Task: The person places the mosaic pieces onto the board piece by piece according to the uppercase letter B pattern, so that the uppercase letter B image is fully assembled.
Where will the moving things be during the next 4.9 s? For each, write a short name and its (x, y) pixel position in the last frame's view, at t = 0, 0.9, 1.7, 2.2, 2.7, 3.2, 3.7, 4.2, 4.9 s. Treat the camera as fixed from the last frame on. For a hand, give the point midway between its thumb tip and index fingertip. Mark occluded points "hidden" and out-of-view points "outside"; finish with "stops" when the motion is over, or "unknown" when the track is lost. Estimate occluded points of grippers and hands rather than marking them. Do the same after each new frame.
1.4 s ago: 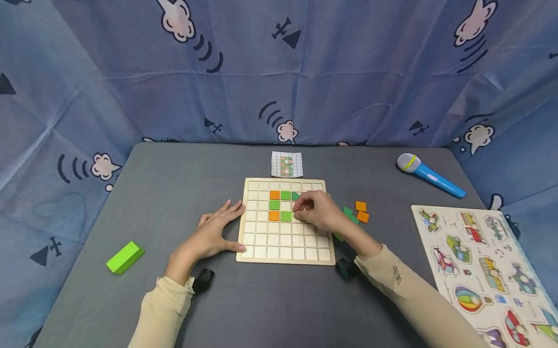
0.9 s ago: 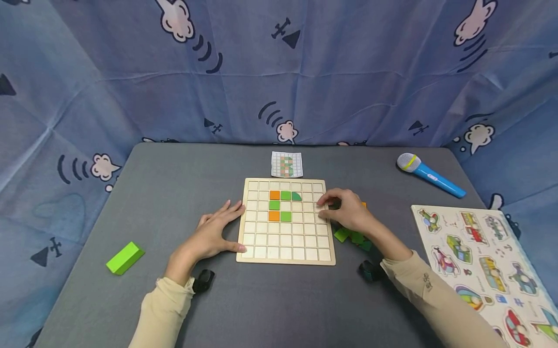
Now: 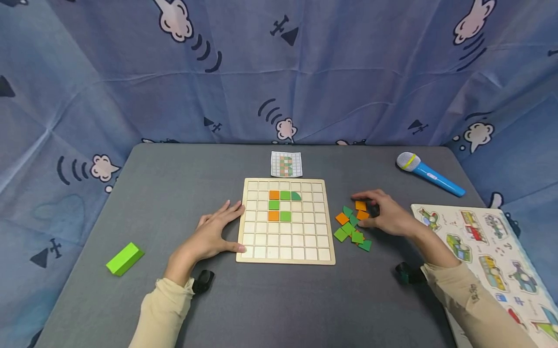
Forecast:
orange square tile: (361, 206) (356, 216) (329, 205) (303, 205) (296, 206) stops
orange square tile: (363, 216) (367, 227) stops
right hand: (362, 210) (364, 214) (337, 203) (314, 202) (308, 203) (307, 204) (318, 203) (345, 202) (349, 210)

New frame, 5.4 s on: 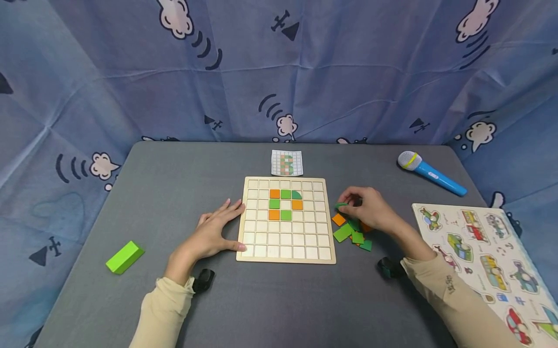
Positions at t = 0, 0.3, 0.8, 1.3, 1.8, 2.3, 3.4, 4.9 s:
dark green quarter-circle tile: (341, 206) (332, 205) (308, 211) (297, 215) stops
light green square tile: (341, 234) (341, 234) (341, 234) (341, 234) (341, 234) (341, 234) (341, 234) (318, 220)
right hand: (348, 207) (338, 205) (318, 211) (308, 213) (309, 212) (317, 210) (350, 217) (326, 222)

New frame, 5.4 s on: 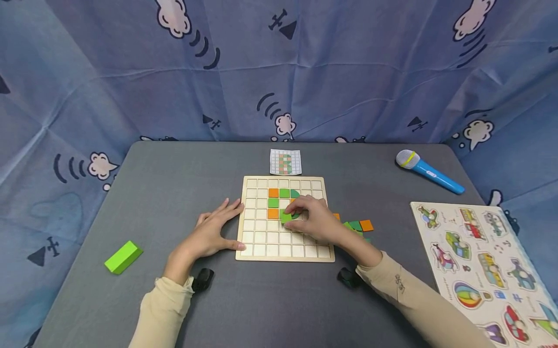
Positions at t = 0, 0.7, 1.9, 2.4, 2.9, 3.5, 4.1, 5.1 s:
light green square tile: (286, 218) (275, 224) stops
orange square tile: (337, 217) (337, 217) hidden (334, 217) (337, 214) (314, 215) (291, 224) (285, 225)
right hand: (294, 220) (283, 227) (325, 211) (341, 216) (344, 216) (323, 216) (298, 226) (295, 228)

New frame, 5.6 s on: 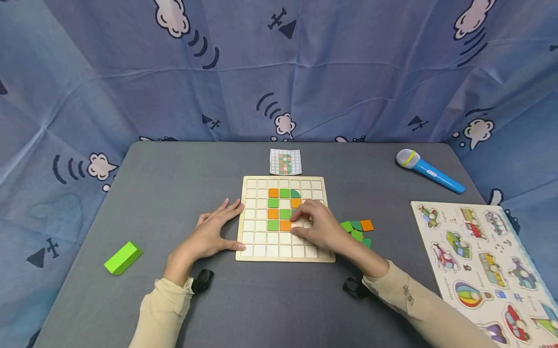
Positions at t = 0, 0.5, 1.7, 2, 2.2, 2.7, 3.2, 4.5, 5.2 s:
dark green quarter-circle tile: (357, 225) hidden (360, 229) (358, 227) (353, 221) (323, 221) (304, 221) (296, 226) (296, 226)
right hand: (301, 226) (331, 220) (361, 228) (362, 226) (355, 221) (333, 222) (314, 221) (311, 228) (358, 222)

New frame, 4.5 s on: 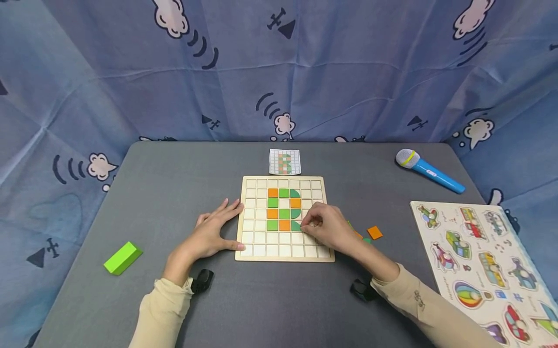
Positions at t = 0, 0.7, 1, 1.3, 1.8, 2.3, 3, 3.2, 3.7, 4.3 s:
light green square tile: (356, 245) (356, 245) (356, 245) (356, 245) (357, 247) (345, 236) (303, 235) (299, 237) stops
right hand: (311, 228) (358, 222) (374, 223) (375, 229) (364, 247) (355, 238) (315, 234) (310, 237) (309, 237) (316, 242)

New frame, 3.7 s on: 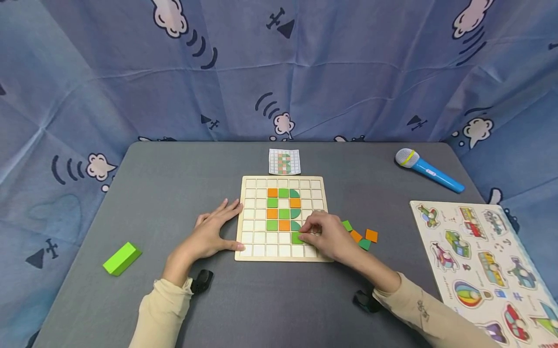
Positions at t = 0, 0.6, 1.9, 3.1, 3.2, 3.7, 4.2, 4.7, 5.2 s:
dark green quarter-circle tile: (365, 245) (365, 245) hidden (334, 235) (324, 237) (303, 245) (297, 250) stops
right hand: (308, 237) (316, 241) (354, 232) (337, 239) (331, 239) (314, 245) (308, 248) (310, 246) (325, 233)

